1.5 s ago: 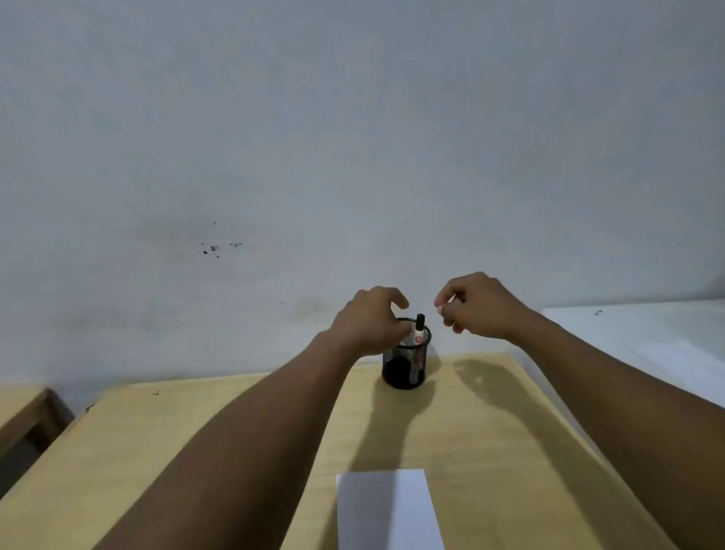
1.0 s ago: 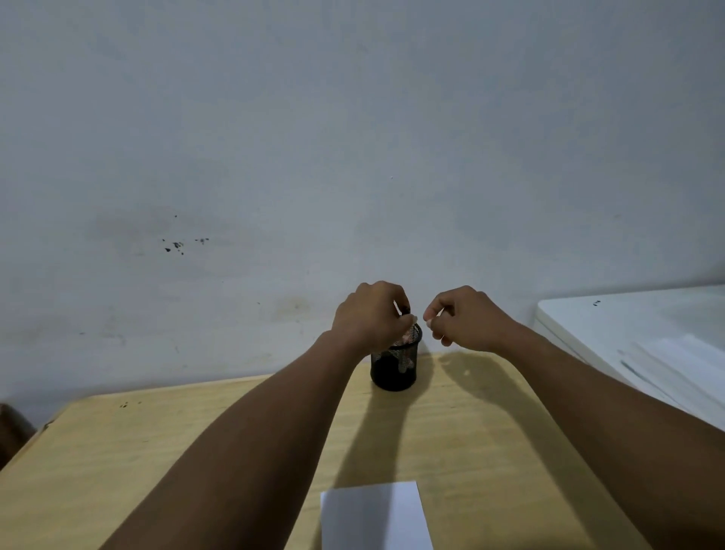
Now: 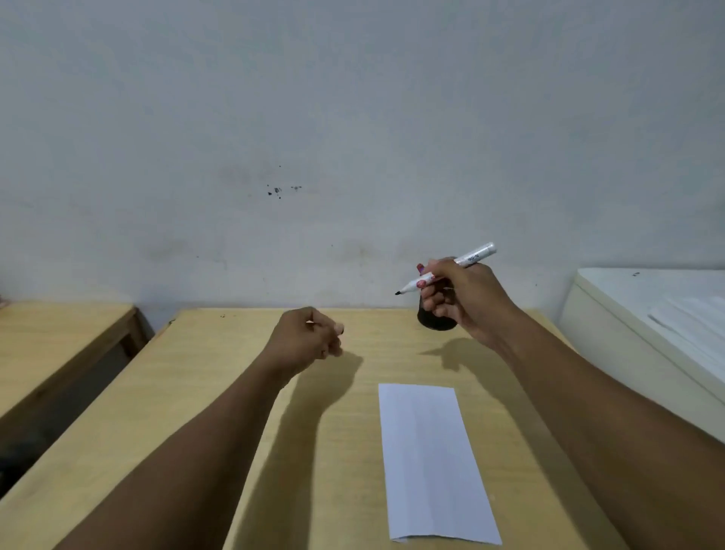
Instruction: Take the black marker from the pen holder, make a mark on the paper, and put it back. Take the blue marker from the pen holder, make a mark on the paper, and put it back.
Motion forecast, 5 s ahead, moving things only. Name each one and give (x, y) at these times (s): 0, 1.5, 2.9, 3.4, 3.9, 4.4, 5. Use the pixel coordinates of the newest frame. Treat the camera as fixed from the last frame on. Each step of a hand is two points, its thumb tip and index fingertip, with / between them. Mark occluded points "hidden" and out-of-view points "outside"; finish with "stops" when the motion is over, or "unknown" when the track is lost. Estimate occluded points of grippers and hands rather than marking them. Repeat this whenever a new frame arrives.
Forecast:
black marker: (446, 269) (435, 348) (430, 265) (439, 289) stops
blue marker: (428, 278) (428, 278) (428, 278) (431, 274) (425, 269) (377, 266) (426, 311)
black marker cap: hidden (357, 375) (407, 258) (429, 276) stops
blue marker cap: (424, 272) (424, 272) (424, 272) (425, 270) (393, 265) (353, 259) (348, 367)
left hand: (339, 328)/(333, 334) (376, 389)/(367, 376) (409, 249)/(401, 258) (428, 277)/(431, 266) (418, 249)/(416, 252) (350, 249)/(348, 261) (343, 365)/(341, 370)
right hand: (428, 266)/(423, 273) (399, 346)/(406, 354) (428, 270)/(440, 288) (462, 271)/(469, 276) (450, 266)/(454, 271) (378, 253)/(366, 293) (412, 319)/(409, 325)

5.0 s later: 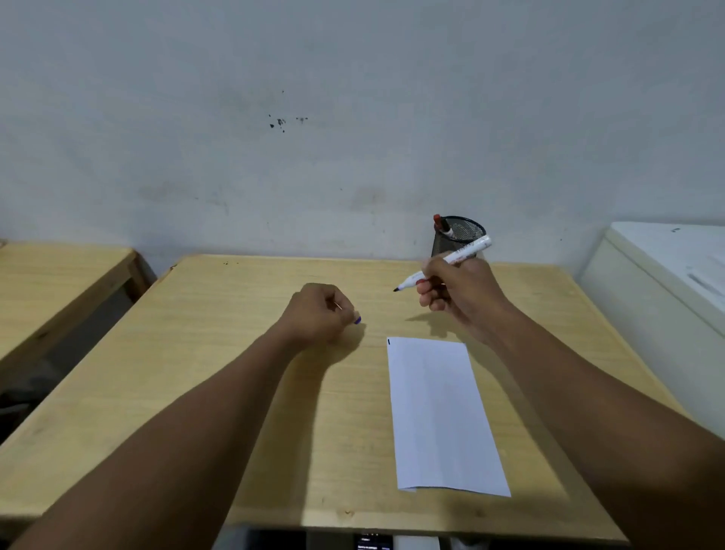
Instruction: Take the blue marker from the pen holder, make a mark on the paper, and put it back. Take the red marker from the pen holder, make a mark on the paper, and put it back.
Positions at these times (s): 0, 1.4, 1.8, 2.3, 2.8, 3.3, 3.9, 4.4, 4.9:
blue marker: (444, 263) (456, 305) (470, 241) (464, 225) (452, 217) (450, 232) stops
red marker: (443, 231) (443, 231) (443, 231) (443, 231) (443, 231) (443, 231) (427, 201) (393, 235) (450, 269)
blue marker cap: (357, 320) (365, 331) (394, 257) (420, 231) (432, 189) (444, 223) stops
red marker cap: (437, 221) (437, 221) (437, 221) (437, 221) (437, 221) (437, 221) (405, 184) (349, 241) (346, 321)
left hand: (352, 317)/(350, 322) (381, 348)/(368, 339) (392, 261)/(389, 260) (417, 234)/(416, 236) (441, 194)/(434, 192) (423, 222)/(438, 206) (403, 176)/(399, 184) (339, 237)/(342, 254) (338, 323)/(337, 325)
right hand: (428, 272)/(425, 278) (415, 302)/(426, 306) (451, 240)/(442, 248) (443, 218)/(437, 221) (487, 192)/(492, 213) (488, 214)/(492, 227) (435, 196)/(433, 231) (388, 225)/(384, 238) (444, 270)/(431, 269)

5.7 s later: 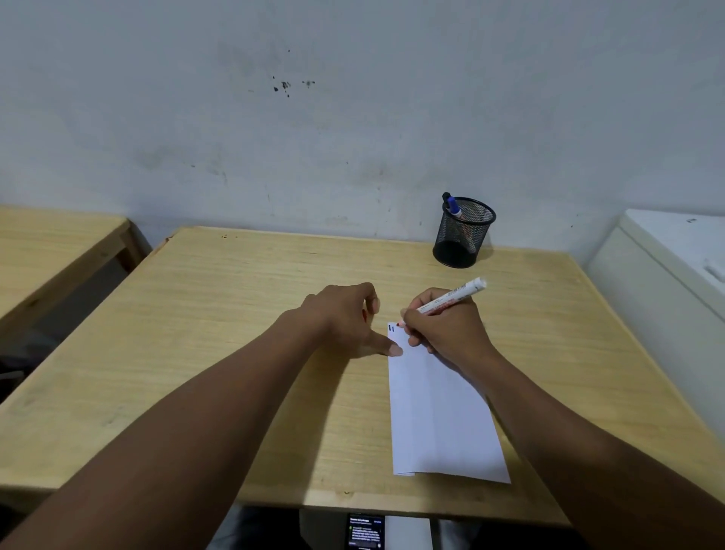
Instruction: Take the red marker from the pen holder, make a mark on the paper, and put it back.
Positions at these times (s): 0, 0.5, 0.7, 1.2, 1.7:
red marker: (444, 302) (445, 301) (464, 285) (481, 204) (475, 191)
red marker cap: (366, 314) (366, 312) (376, 286) (404, 215) (424, 199)
left hand: (404, 352)/(374, 316) (400, 351)/(372, 316) (371, 327)/(365, 321) (404, 208)/(402, 220) (424, 191)/(420, 205)
right hand: (405, 315)/(410, 316) (407, 315)/(411, 318) (422, 288)/(427, 290) (457, 202)/(450, 210) (448, 189)/(449, 196)

